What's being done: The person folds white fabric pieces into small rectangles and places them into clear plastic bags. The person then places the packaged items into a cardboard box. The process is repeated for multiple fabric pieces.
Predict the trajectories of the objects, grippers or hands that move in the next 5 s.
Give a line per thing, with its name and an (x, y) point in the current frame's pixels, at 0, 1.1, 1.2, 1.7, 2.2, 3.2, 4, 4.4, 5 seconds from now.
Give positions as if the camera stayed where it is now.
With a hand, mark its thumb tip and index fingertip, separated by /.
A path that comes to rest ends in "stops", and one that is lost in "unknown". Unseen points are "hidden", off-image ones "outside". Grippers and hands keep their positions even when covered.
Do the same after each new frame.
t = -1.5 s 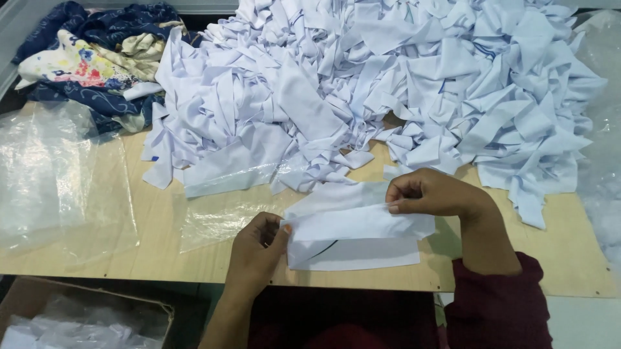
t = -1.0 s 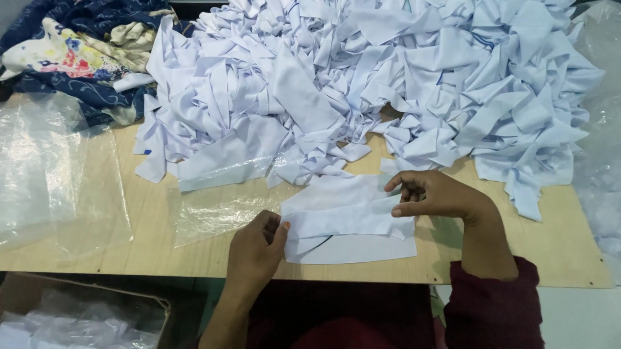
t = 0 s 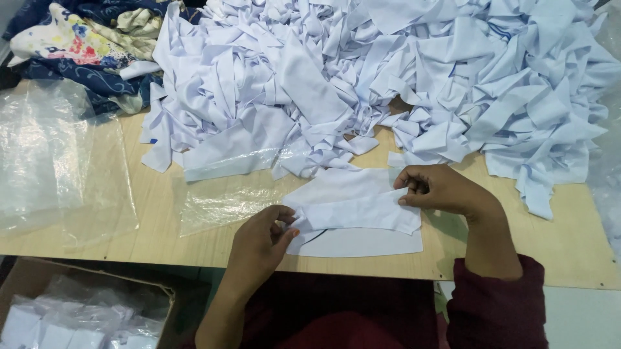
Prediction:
white fabric piece: (353, 212) (349, 212) (349, 212) (348, 202) (347, 196) (346, 209) (359, 207) (363, 205) (375, 199)
left hand: (296, 232)/(293, 217) (285, 256)/(285, 255) (285, 250)/(285, 253) (281, 234)/(282, 241) (285, 203)/(286, 195) (287, 204)/(292, 198) (319, 202)/(324, 195) (327, 217)/(332, 213) (353, 216)/(350, 210)
right hand: (402, 202)/(397, 195) (414, 251)/(413, 247) (415, 253)/(412, 249) (420, 219)/(417, 221) (406, 193)/(405, 185) (399, 220)/(397, 215) (402, 212)/(401, 204) (415, 189)/(410, 185) (414, 182)/(416, 179)

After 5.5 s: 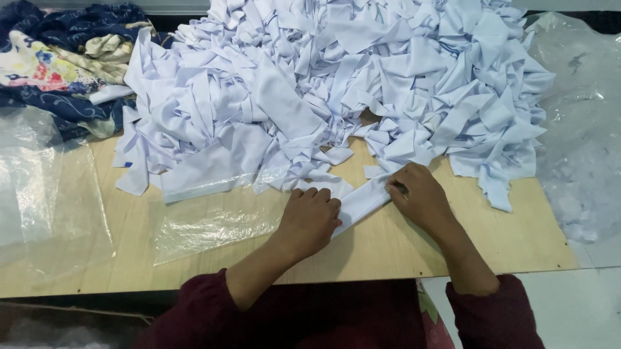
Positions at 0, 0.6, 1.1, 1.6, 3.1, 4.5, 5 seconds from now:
white fabric piece: (356, 206) (357, 208) (352, 212) (359, 206) (353, 215) (292, 138) (311, 138)
left hand: (336, 219)/(331, 214) (341, 220)/(343, 217) (334, 218)/(343, 223) (336, 220)/(341, 224) (336, 217)/(336, 216) (286, 133)/(292, 125) (304, 143)/(306, 124)
right hand: (390, 187)/(389, 185) (389, 194)/(390, 192) (302, 261)/(299, 258) (294, 259)/(282, 247) (370, 212)/(364, 205) (288, 165)/(288, 140) (314, 133)/(310, 138)

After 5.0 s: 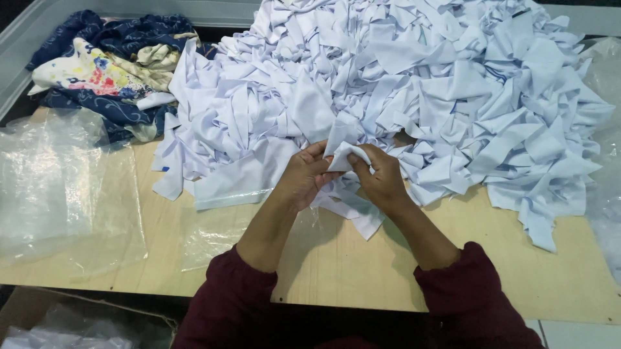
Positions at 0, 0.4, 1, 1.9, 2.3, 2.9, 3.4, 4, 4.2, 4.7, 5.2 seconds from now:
white fabric piece: (345, 155) (351, 154) (350, 161) (361, 157) (398, 103) (378, 134) (342, 157) (331, 152) (331, 162) (335, 174) (321, 151)
small clear plastic bag: (218, 229) (218, 229) (218, 229) (263, 230) (322, 221) (325, 210) (339, 212) (335, 209) (339, 209) (329, 195) (308, 117)
left hand: (338, 159)/(341, 139) (352, 169)/(354, 148) (349, 168)/(358, 157) (296, 200)/(298, 189) (344, 157)/(338, 148) (346, 164)/(333, 147) (354, 168)/(345, 134) (342, 155)/(328, 119) (343, 158)/(325, 118) (344, 167)/(340, 146) (316, 133)/(308, 104)
right hand: (351, 151)/(345, 155) (357, 150)/(355, 151) (352, 159)/(361, 141) (373, 146)/(372, 140) (414, 86)/(411, 81) (385, 120)/(385, 117) (340, 149)/(340, 144) (331, 150)/(337, 146) (333, 150)/(335, 156) (338, 130)/(341, 112) (334, 120)/(334, 122)

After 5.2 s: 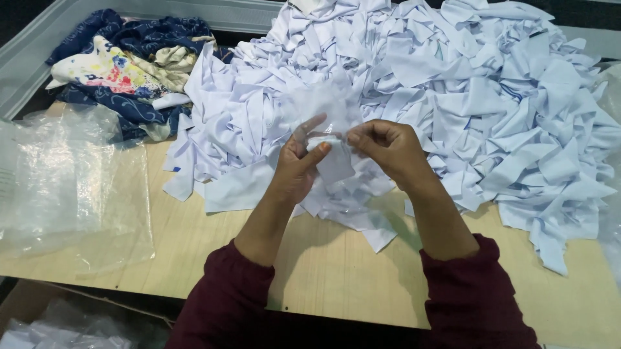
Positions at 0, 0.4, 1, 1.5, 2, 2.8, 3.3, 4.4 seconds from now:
white fabric piece: (333, 163) (346, 183) (347, 174) (291, 241) (287, 231) (297, 236) stops
small clear plastic bag: (325, 131) (343, 123) (342, 108) (324, 236) (335, 232) (298, 240) stops
white fabric piece: (339, 119) (339, 119) (339, 119) (339, 119) (339, 119) (344, 131) (450, 127) (360, 249)
left hand: (329, 145)/(322, 116) (350, 160)/(349, 140) (323, 139)/(320, 137) (294, 223)/(296, 210) (314, 236)/(303, 203) (329, 149)/(332, 128) (342, 133)/(344, 116) (325, 202)/(332, 212)
right hand: (349, 134)/(348, 136) (365, 119)/(361, 128) (344, 146)/(346, 140) (371, 179)/(386, 143) (332, 221)/(332, 214) (348, 142)/(347, 139) (518, 91)/(503, 83) (349, 227)/(349, 223)

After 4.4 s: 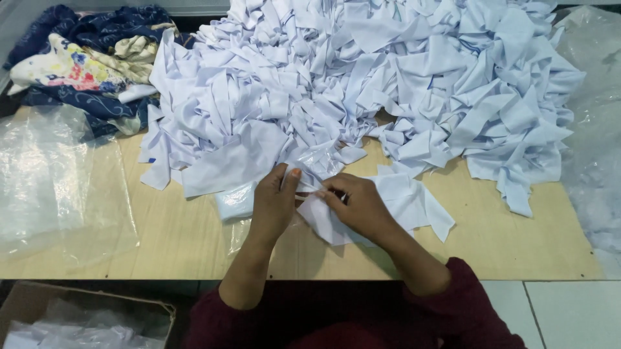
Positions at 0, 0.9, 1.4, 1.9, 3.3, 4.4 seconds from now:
white fabric piece: (325, 208) (347, 177) (374, 183) (365, 211) (392, 273) (392, 273)
white fabric piece: (408, 199) (408, 199) (408, 199) (408, 199) (390, 116) (375, 176)
left hand: (294, 171)/(302, 181) (254, 159)/(273, 172) (315, 170)/(312, 162) (293, 196)/(294, 215) (381, 130)/(355, 102) (279, 179)/(277, 187)
right hand: (318, 192)/(318, 189) (412, 180)/(410, 162) (407, 153)/(407, 141) (421, 179)/(427, 153) (390, 96)/(399, 97) (456, 136)/(464, 135)

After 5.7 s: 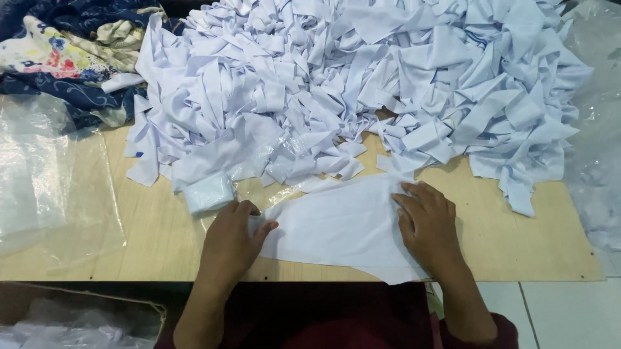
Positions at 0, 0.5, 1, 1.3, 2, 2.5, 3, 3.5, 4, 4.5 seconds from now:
white fabric piece: (393, 274) (393, 274) (393, 274) (393, 274) (374, 246) (370, 247) (364, 243) stops
white fabric piece: (342, 223) (340, 225) (344, 223) (345, 224) (365, 219) (356, 218) stops
left hand: (270, 225)/(257, 215) (263, 227)/(259, 223) (277, 229)/(274, 222) (277, 229)/(276, 222) (351, 198)/(342, 178) (331, 244)/(332, 221) (320, 243)/(323, 227) (320, 250)/(325, 222) (317, 259)/(332, 227) (310, 258)/(319, 246)
right hand: (400, 210)/(394, 197) (402, 212)/(399, 196) (402, 212)/(395, 201) (403, 214)/(396, 202) (424, 213)/(414, 196) (406, 213)/(404, 213) (388, 230)/(382, 219) (416, 217)/(408, 207) (409, 228)/(394, 217) (421, 255)/(414, 248)

